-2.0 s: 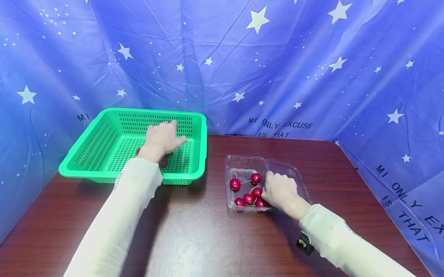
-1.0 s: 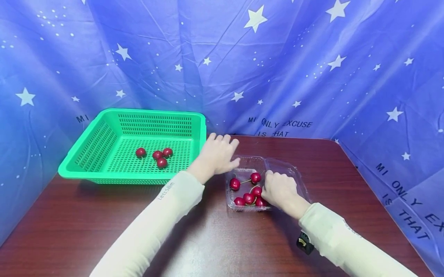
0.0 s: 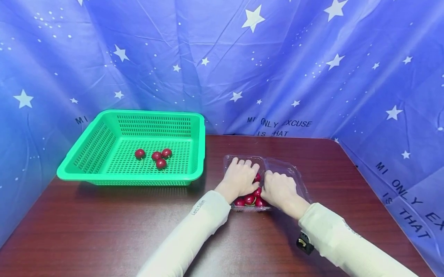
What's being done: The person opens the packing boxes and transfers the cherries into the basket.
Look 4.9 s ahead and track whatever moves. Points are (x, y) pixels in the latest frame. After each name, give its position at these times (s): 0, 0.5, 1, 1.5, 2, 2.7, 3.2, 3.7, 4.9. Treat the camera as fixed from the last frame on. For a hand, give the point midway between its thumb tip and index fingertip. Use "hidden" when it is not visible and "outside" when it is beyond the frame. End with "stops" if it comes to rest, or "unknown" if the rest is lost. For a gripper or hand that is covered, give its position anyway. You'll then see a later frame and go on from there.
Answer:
red cherry: (257, 178) (257, 178) (256, 177) (255, 177) (255, 173) (254, 161) (249, 155) (241, 146) (172, 125)
left hand: (261, 176) (261, 178) (259, 178) (259, 177) (259, 172) (258, 161) (253, 154) (245, 145) (176, 126)

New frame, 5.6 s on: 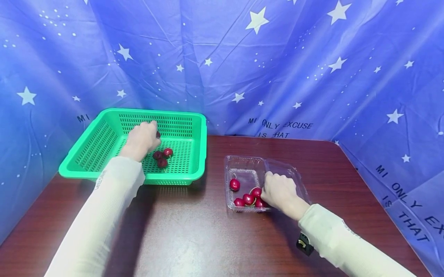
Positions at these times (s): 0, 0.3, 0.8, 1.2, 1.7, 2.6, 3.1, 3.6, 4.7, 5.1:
red cherry: (157, 135) (154, 138) (153, 143) (153, 146) (160, 147) stops
left hand: (160, 134) (157, 136) (155, 142) (155, 145) (153, 145) (164, 135) (171, 128) (196, 130) (245, 173) (248, 184)

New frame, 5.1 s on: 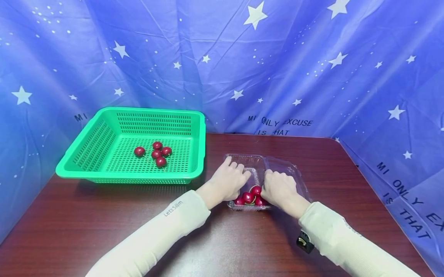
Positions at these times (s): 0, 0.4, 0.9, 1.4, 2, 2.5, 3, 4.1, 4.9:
red cherry: hidden hidden hidden hidden hidden hidden hidden (221, 140) (179, 131)
left hand: (247, 182) (247, 186) (248, 190) (249, 190) (250, 189) (250, 184) (248, 174) (228, 141) (186, 131)

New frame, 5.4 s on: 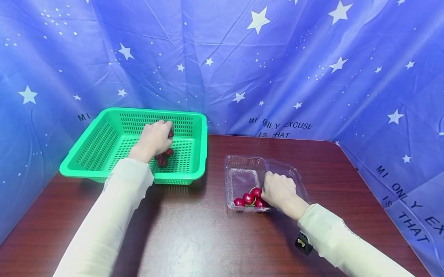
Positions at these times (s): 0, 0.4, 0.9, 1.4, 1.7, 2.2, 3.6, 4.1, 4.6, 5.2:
red cherry: (171, 133) (161, 133) (154, 137) hidden hidden hidden hidden (148, 150) stops
left hand: (176, 134) (164, 134) (156, 139) (156, 143) (155, 147) (156, 147) (189, 132) (225, 146) (253, 175) (264, 188)

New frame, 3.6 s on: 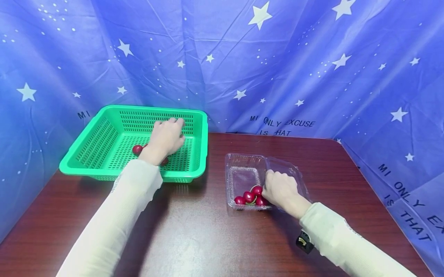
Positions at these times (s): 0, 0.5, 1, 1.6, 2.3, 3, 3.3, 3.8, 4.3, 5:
left hand: (189, 130) (225, 145) (253, 174) (265, 187) (263, 189) (261, 186) (260, 186) (260, 184) (259, 180) (258, 169)

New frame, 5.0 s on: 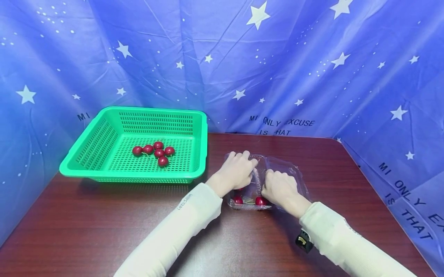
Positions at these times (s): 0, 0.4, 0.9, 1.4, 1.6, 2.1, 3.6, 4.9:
red cherry: hidden hidden hidden hidden hidden (173, 122) (151, 138) (149, 146)
left hand: (257, 169) (250, 157) (236, 146) (218, 132) (206, 125) (180, 123) (154, 139) (153, 149)

